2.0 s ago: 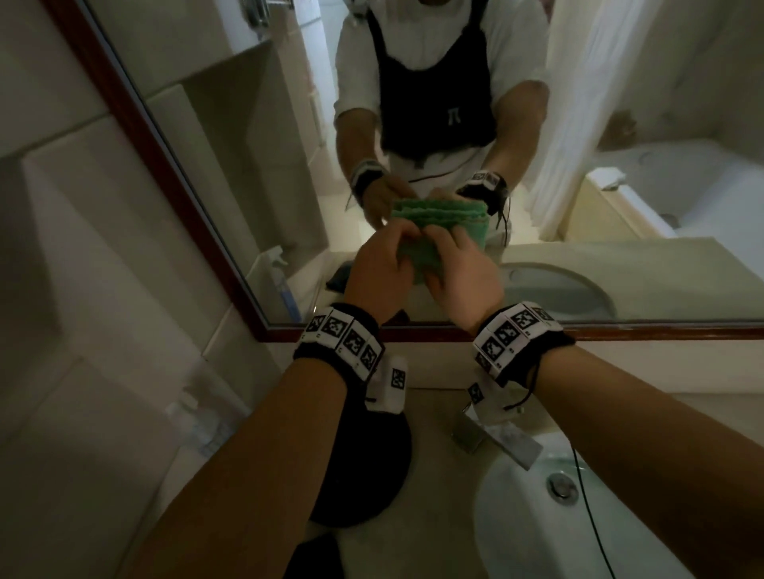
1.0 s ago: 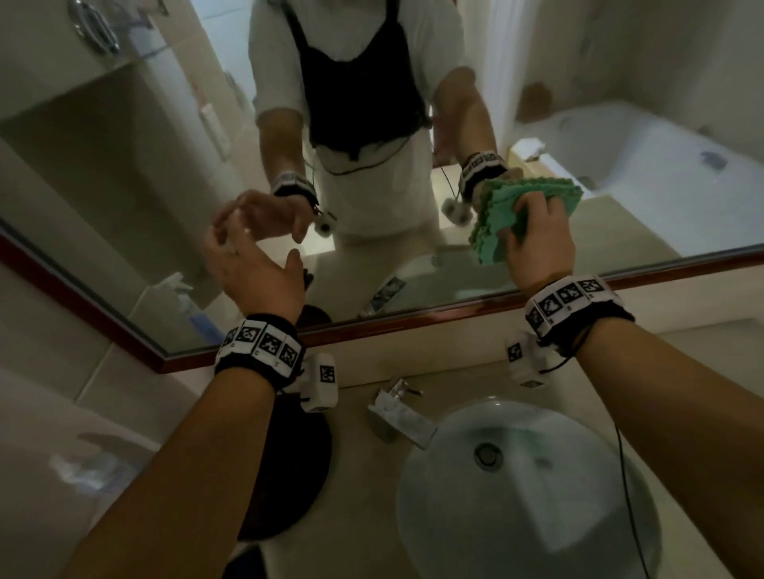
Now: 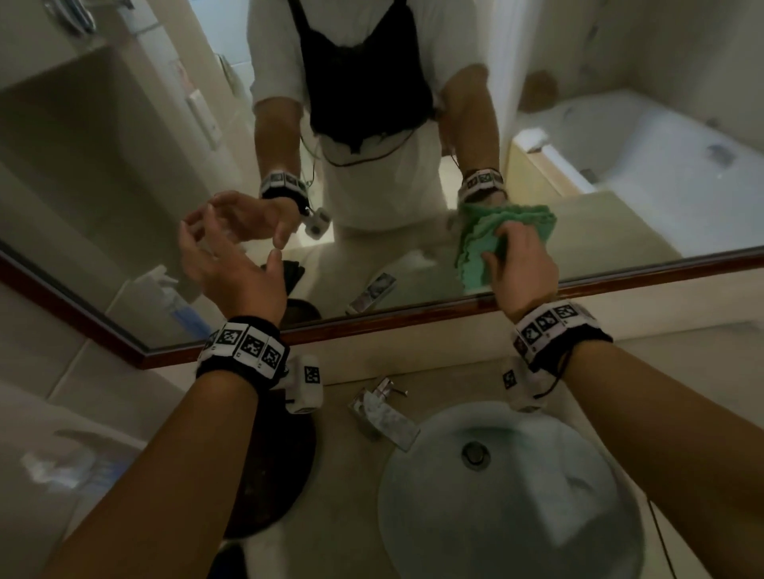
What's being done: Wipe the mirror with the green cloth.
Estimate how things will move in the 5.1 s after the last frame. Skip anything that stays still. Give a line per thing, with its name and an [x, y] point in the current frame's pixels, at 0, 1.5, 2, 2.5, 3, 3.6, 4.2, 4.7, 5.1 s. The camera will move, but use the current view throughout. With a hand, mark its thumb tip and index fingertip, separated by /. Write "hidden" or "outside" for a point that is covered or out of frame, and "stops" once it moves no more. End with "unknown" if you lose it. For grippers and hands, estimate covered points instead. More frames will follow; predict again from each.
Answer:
green cloth: [504, 242] [364, 278] [337, 290] [224, 322] [169, 330] [189, 245] outside outside outside
left hand: [272, 248]/[203, 212] [359, 316]/[372, 299] [358, 299]/[336, 303] [236, 329]/[221, 333] [179, 335]/[163, 338] [214, 258]/[184, 253] outside [43, 5]/outside outside
right hand: [486, 252]/[499, 235] [378, 297]/[361, 276] [408, 294]/[402, 261] [348, 284]/[339, 229] [339, 279]/[341, 226] [345, 279]/[343, 225] [286, 154]/[263, 67] [292, 80]/outside outside

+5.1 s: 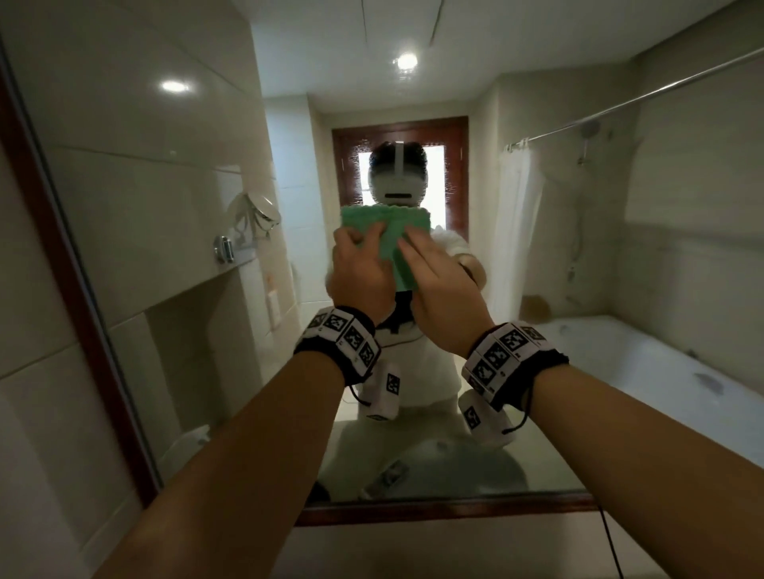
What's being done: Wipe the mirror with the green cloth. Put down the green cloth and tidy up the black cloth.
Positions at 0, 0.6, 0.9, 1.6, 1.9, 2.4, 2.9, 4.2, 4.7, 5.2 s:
green cloth: [386, 242] [498, 220] [425, 196] [241, 239] [380, 209] [652, 194] [716, 221] [412, 464] [263, 574] outside
left hand: [394, 252]/[380, 227] [382, 271]/[384, 246] [294, 282]/[288, 253] [198, 299]/[196, 279] [276, 292]/[274, 270] [460, 273]/[463, 229] [493, 287]/[480, 243] [415, 453]/[411, 439] [247, 567]/[251, 550] outside
right hand: [417, 283]/[405, 242] [470, 252]/[478, 211] [397, 238]/[394, 189] [223, 285]/[216, 261] [365, 249]/[353, 212] [621, 221]/[633, 176] [702, 238]/[713, 205] [434, 455]/[408, 402] [300, 558]/[295, 523] outside/[233, 575]

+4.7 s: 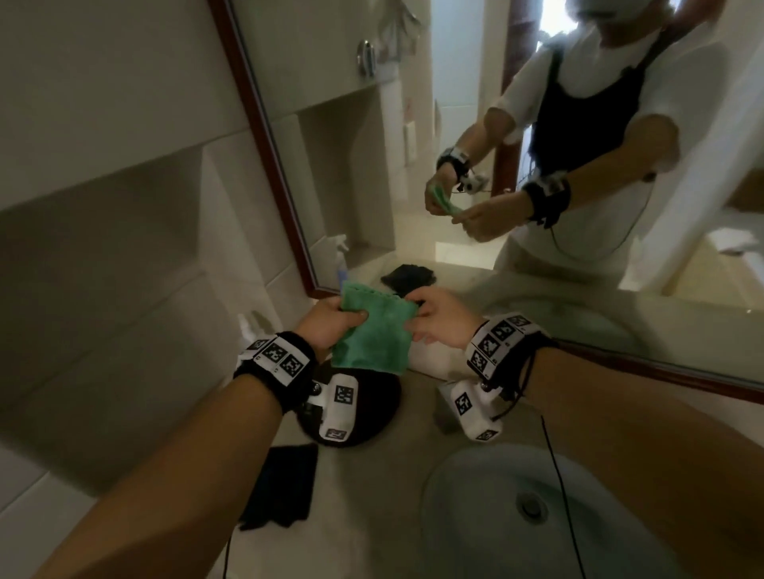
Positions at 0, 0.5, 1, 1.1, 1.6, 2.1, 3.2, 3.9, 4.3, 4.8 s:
green cloth: [377, 330] [339, 358] [355, 376] [356, 374] [359, 372] stops
black cloth: [281, 484] [281, 484] [281, 484] [281, 484] [281, 484] [281, 484] [284, 452] [324, 403] [336, 410] [331, 410]
left hand: [366, 317]/[370, 310] [326, 359]/[329, 345] [338, 376]/[344, 361] [339, 375]/[347, 359] [343, 369]/[347, 359] [292, 414]/[298, 408] [278, 431]/[272, 428] [316, 385]/[316, 382] [324, 393]/[322, 380] [314, 402]/[308, 396]
right hand: [405, 326]/[405, 304] [362, 342]/[357, 332] [373, 369]/[369, 366] [373, 369]/[370, 367] [377, 373]/[376, 366] [330, 405]/[324, 405] [298, 438]/[307, 436] [346, 384]/[354, 383] [356, 402]/[366, 396] [345, 413]/[358, 418]

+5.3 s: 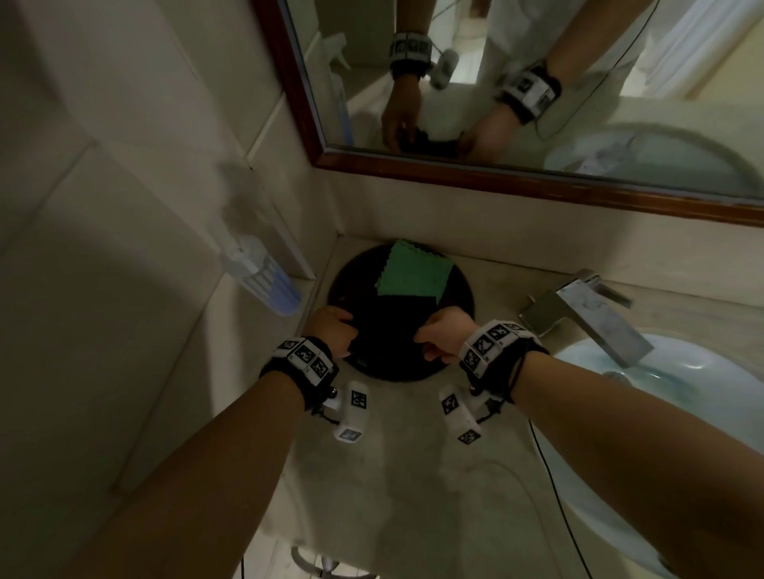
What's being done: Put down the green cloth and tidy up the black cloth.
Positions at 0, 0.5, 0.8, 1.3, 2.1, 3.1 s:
black cloth: [387, 335] [391, 339] [391, 336] [387, 317] [382, 339] [391, 350]
left hand: [355, 333]/[352, 319] [366, 344]/[357, 326] [373, 344]/[365, 347] [369, 310]/[376, 333] [364, 324]/[365, 317] [362, 345]/[357, 312]
right hand: [417, 339]/[425, 338] [414, 345]/[437, 330] [411, 338]/[424, 333] [398, 309]/[386, 297] [405, 336]/[410, 325] [430, 357]/[431, 345]

